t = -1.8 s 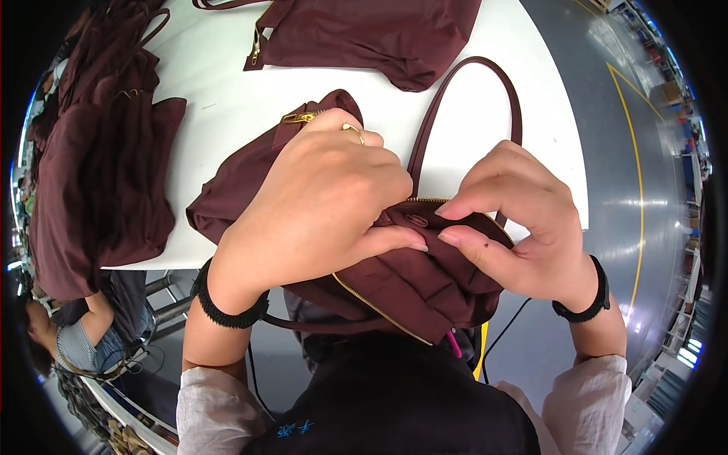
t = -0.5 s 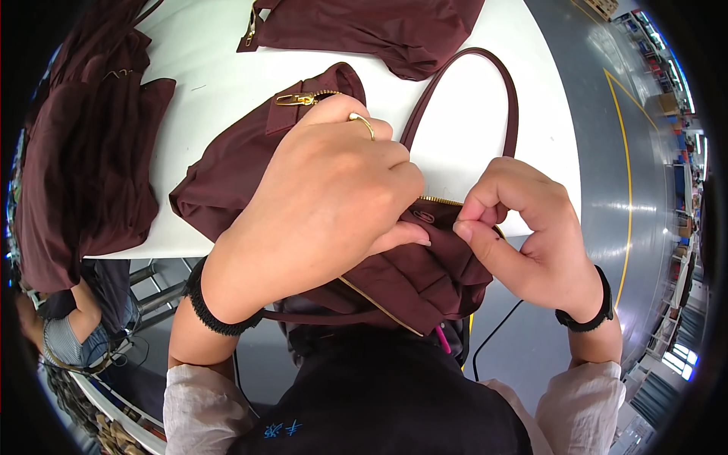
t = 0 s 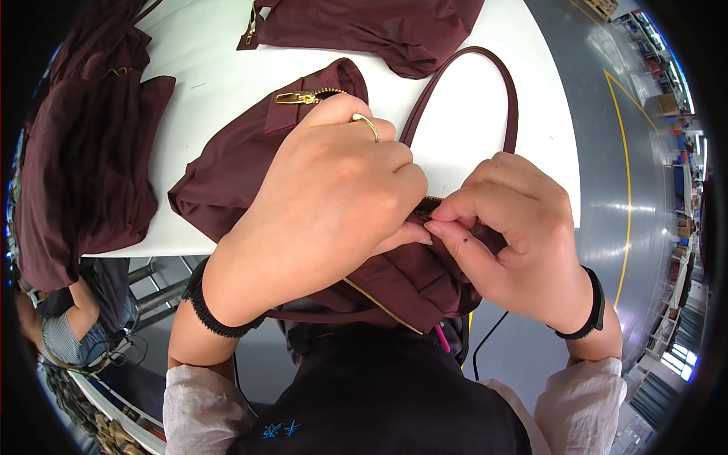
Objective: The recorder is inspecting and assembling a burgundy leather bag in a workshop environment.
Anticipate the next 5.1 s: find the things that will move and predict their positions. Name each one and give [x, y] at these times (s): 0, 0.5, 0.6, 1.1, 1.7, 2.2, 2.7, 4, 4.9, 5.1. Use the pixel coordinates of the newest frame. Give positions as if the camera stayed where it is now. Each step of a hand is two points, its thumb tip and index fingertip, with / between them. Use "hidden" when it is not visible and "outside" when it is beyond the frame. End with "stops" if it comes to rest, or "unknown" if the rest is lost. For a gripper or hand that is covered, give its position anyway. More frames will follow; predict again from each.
burgundy tote bag with gold zipper: [332, 205] [333, 203] [332, 203] [333, 202] [331, 203] [329, 202] [340, 200] [356, 211] [346, 212] [344, 213]
left hand: [419, 239]/[381, 203] [410, 238]/[389, 204] [409, 239]/[387, 204] [405, 237]/[382, 198] [400, 235]/[385, 203] [398, 233]/[382, 197] [390, 229]/[371, 189] [423, 260]/[445, 207] [432, 258]/[418, 236] [430, 257]/[415, 237]
right hand: [449, 225]/[454, 224] [446, 212]/[454, 214] [446, 216]/[454, 214] [445, 233]/[455, 224] [438, 215]/[444, 215] [438, 217]/[448, 217] [493, 214]/[506, 211] [465, 201]/[437, 207] [452, 248]/[436, 228] [448, 245]/[435, 234]

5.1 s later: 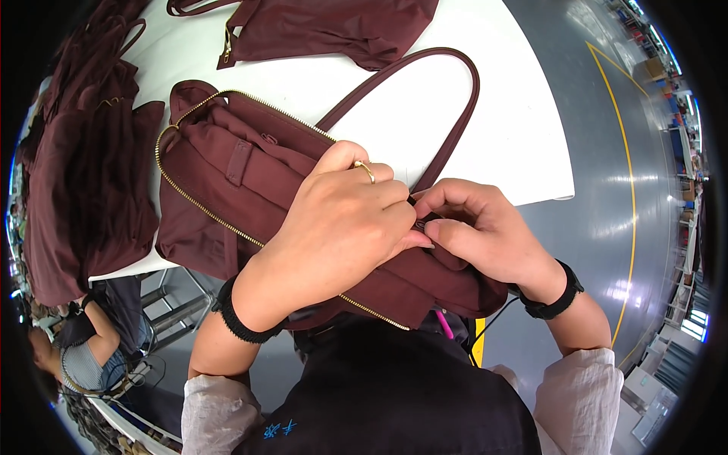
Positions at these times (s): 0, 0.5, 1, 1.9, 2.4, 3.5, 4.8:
burgundy tote bag with gold zipper: [325, 212] [321, 212] [319, 213] [316, 213] [316, 213] [314, 210] [308, 207]
left hand: [414, 244]/[394, 226] [413, 239]/[392, 226] [419, 244]/[390, 229] [418, 249]/[387, 235] [421, 249]/[387, 234] [421, 252]/[388, 231] [402, 232]/[379, 215]
right hand: [430, 231]/[418, 222] [423, 225]/[420, 231] [426, 227]/[416, 230] [426, 230]/[416, 236] [426, 233]/[414, 232] [430, 223]/[424, 224] [442, 216]/[444, 211]

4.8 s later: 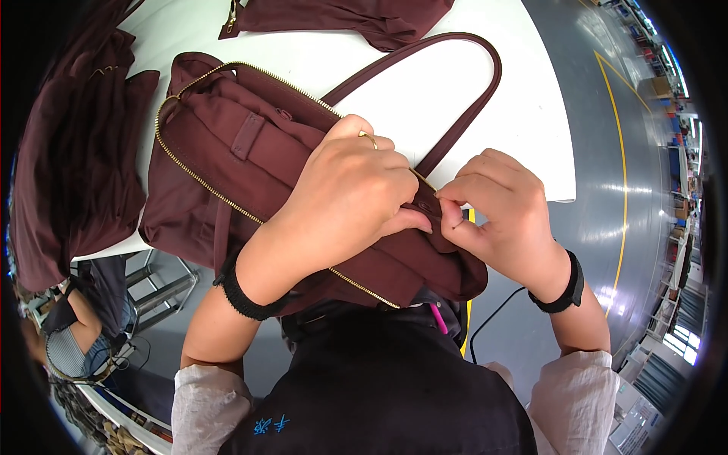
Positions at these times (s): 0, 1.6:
burgundy tote bag with gold zipper: [312, 189] [306, 158]
left hand: [410, 223]/[388, 203] [376, 251]/[373, 213]
right hand: [454, 209]/[459, 204] [466, 157]/[466, 134]

